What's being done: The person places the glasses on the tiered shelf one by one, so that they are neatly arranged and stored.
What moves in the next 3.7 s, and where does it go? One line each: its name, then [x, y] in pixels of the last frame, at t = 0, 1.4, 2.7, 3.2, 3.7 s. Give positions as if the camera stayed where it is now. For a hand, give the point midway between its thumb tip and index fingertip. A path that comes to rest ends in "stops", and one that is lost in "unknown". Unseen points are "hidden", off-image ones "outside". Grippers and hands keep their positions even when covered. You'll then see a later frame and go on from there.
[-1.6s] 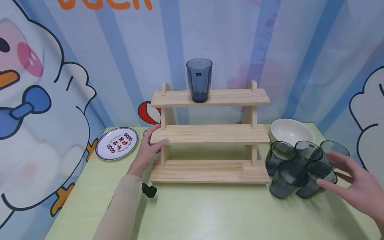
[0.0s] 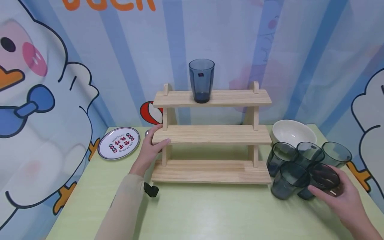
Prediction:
smoky blue drinking glass: [319, 182] [343, 158] [262, 95] [247, 83] hidden
right hand: [305, 169] [336, 147] [258, 87] [243, 74] unknown

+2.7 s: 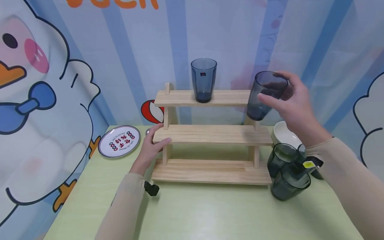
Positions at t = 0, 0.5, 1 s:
smoky blue drinking glass: [266, 95] [250, 83] hidden
right hand: [261, 87] [245, 74] unknown

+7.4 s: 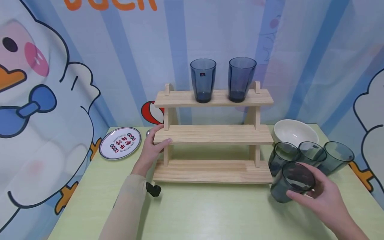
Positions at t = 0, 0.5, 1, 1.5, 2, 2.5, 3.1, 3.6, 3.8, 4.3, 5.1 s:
smoky gray drinking glass: [292, 182] [283, 170] [257, 149] [229, 133] [211, 125] [206, 121] stops
right hand: [283, 170] [276, 158] [252, 139] [225, 123] [208, 115] [203, 111] [202, 110] [204, 110] [207, 113] [221, 122] [267, 131]

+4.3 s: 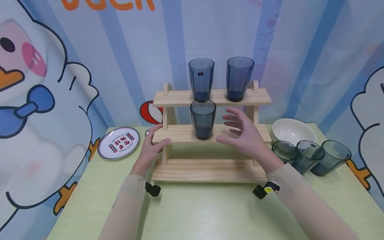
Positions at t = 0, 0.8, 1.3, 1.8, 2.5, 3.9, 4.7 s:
smoky blue drinking glass: [331, 158] [331, 158] [331, 158] [331, 158] [331, 157] [334, 159] [356, 151]
right hand: [219, 122] [265, 130] [297, 136] [324, 138] [323, 147] [325, 151] [355, 141]

